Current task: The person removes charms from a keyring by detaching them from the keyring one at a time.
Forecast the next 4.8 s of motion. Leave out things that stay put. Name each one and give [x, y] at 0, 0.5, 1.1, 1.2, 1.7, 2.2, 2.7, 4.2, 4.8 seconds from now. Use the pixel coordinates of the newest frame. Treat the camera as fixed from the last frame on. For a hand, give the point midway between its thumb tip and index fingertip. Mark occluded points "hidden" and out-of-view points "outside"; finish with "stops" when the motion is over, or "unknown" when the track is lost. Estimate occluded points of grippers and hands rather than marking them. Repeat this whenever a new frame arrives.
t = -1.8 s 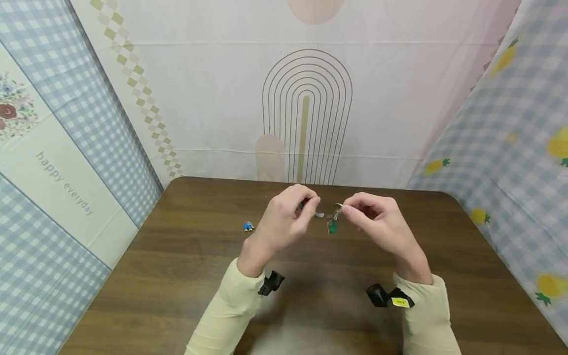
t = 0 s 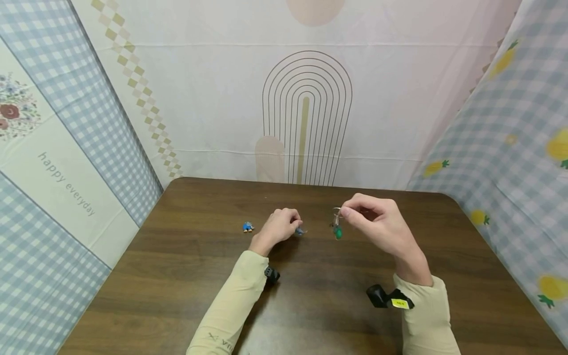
green charm: [338, 233] [339, 233] [338, 234] [338, 234] [337, 234] [337, 233] [338, 233] hidden [326, 225]
left hand: [303, 223] [301, 226] [298, 217] [297, 215] [298, 206] [310, 205] [327, 218] [341, 221] [336, 222]

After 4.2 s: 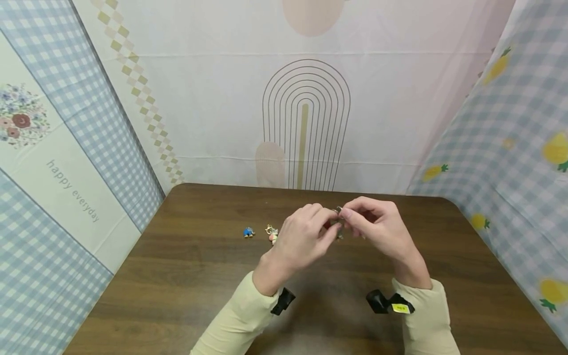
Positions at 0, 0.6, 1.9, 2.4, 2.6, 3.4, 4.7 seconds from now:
left hand: [339, 223] [334, 224] [332, 215] [328, 214] [327, 213] [331, 219] [336, 212]
right hand: [345, 216] [343, 219] [335, 221] [335, 220] [334, 219] [338, 223] [339, 222]

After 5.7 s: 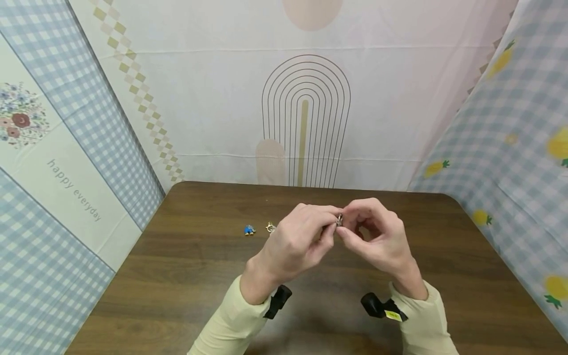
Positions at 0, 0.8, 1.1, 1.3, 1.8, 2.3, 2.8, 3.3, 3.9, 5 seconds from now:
metal keyring with key: [340, 220] [338, 227] [338, 229] [337, 229] [337, 227] [334, 225] [338, 234] [340, 236] [341, 241] [336, 233]
left hand: [336, 224] [335, 225] [332, 227] [332, 228] [328, 227] [327, 229] [329, 235] [334, 235] [336, 243] [330, 238]
right hand: [346, 222] [343, 231] [343, 236] [343, 236] [339, 230] [338, 237] [347, 246] [345, 248] [348, 252] [339, 244]

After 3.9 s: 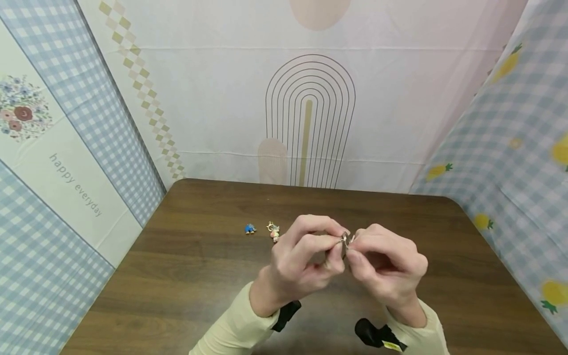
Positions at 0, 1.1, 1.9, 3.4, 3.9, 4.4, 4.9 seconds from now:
metal keyring with key: [346, 242] [341, 234] stops
left hand: [341, 243] [335, 238] [341, 233] stops
right hand: [353, 253] [343, 244] stops

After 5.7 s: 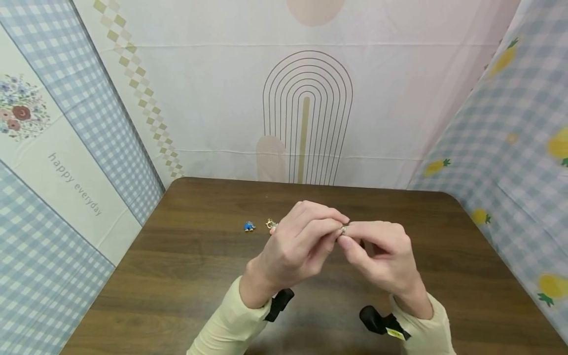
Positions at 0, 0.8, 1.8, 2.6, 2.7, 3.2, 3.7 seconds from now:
metal keyring with key: [343, 230] [344, 228] [341, 221] [354, 226] [358, 226] [371, 234] [380, 242]
green charm: hidden hidden hidden [281, 223] [276, 226] [261, 244] [256, 253]
left hand: [343, 230] [342, 226] [323, 210] [285, 216] [281, 218] [269, 236] [264, 244]
right hand: [343, 241] [345, 242] [346, 226] [359, 228] [361, 227] [375, 230] [381, 236]

